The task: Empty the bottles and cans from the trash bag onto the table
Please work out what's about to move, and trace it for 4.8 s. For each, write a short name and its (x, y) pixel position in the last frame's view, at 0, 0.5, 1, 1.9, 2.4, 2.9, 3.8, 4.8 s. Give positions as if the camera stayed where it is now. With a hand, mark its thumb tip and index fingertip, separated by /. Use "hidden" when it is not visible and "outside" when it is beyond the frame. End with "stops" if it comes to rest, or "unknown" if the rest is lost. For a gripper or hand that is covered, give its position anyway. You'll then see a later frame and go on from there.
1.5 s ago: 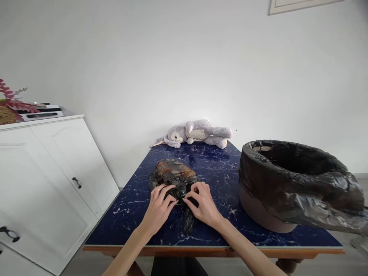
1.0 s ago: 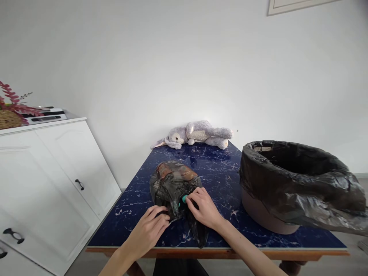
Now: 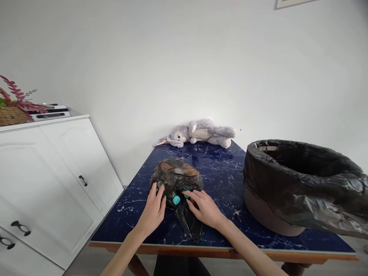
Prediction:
black plastic trash bag: (177, 190) (176, 191) (176, 187) (170, 197) (172, 199) (169, 201) (168, 201) (175, 200)
clear plastic bottle with teal cap: (176, 199) (176, 199) (175, 200) (146, 211) (130, 208) (108, 204) (111, 196) (110, 197)
left hand: (166, 198)/(165, 183) (166, 195)/(158, 186) (180, 204)/(180, 197) (143, 214)/(142, 218) unknown
right hand: (189, 200)/(182, 193) (189, 201)/(182, 190) (189, 202)/(183, 189) (189, 201)/(182, 192) (189, 202)/(181, 191) (190, 203)/(181, 191) (190, 203)/(183, 193) (196, 195)/(192, 179)

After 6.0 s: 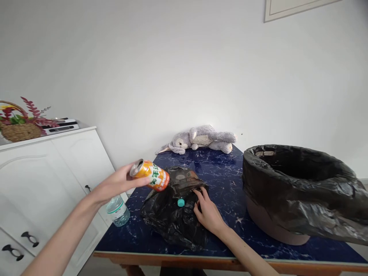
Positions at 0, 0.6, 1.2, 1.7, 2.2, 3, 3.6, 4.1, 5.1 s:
black plastic trash bag: (175, 210) (172, 209) (172, 210) (177, 212) (181, 201) (193, 208) (202, 214) (202, 213) hidden
clear plastic bottle with teal cap: (181, 198) (181, 198) (181, 198) (181, 198) (180, 202) (162, 197) (142, 191) (149, 180) (149, 184)
orange soda can: (151, 175) (144, 185) (136, 195) stops
left hand: (152, 177)/(152, 168) (149, 184)/(146, 176) (141, 189)/(139, 184) (164, 191)/(168, 192) (185, 202)/(186, 193) (197, 207)/(203, 198) (130, 190)/(122, 190) (148, 167)/(141, 169) (158, 165)/(156, 159)
right hand: (197, 204)/(192, 191) (196, 204)/(191, 194) (196, 204)/(191, 194) (197, 202)/(193, 190) (203, 196)/(203, 180) unknown

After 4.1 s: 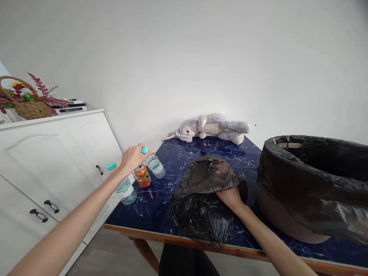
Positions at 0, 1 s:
left hand: (154, 150)/(146, 152) (164, 148)/(162, 143)

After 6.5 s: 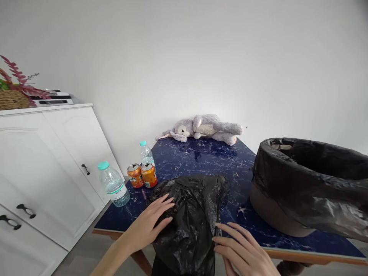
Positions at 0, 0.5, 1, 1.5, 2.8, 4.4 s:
black plastic trash bag: (189, 219) (187, 219) (196, 224) (202, 201) (201, 197) (210, 202)
left hand: (169, 220)/(176, 203) (156, 251)/(165, 212) (155, 231)/(165, 219) (170, 192)/(171, 192) (175, 207)/(180, 192) (207, 227)/(215, 206)
right hand: (225, 253)/(215, 250) (213, 249)/(196, 234) (237, 240)/(234, 246) (223, 239)/(219, 210) (192, 189)/(195, 179) unknown

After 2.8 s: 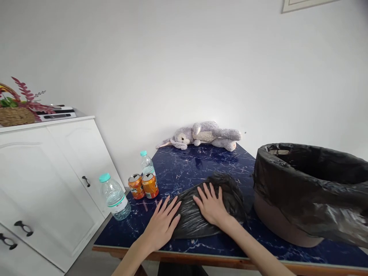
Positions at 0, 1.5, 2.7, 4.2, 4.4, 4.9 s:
black plastic trash bag: (204, 207) (213, 212) (208, 218) (207, 216) (212, 207) (231, 181)
left hand: (178, 218)/(183, 202) (211, 239)/(218, 216) (199, 261)/(200, 235) (173, 202)/(173, 201) (173, 203)/(173, 202) (173, 204)/(174, 204)

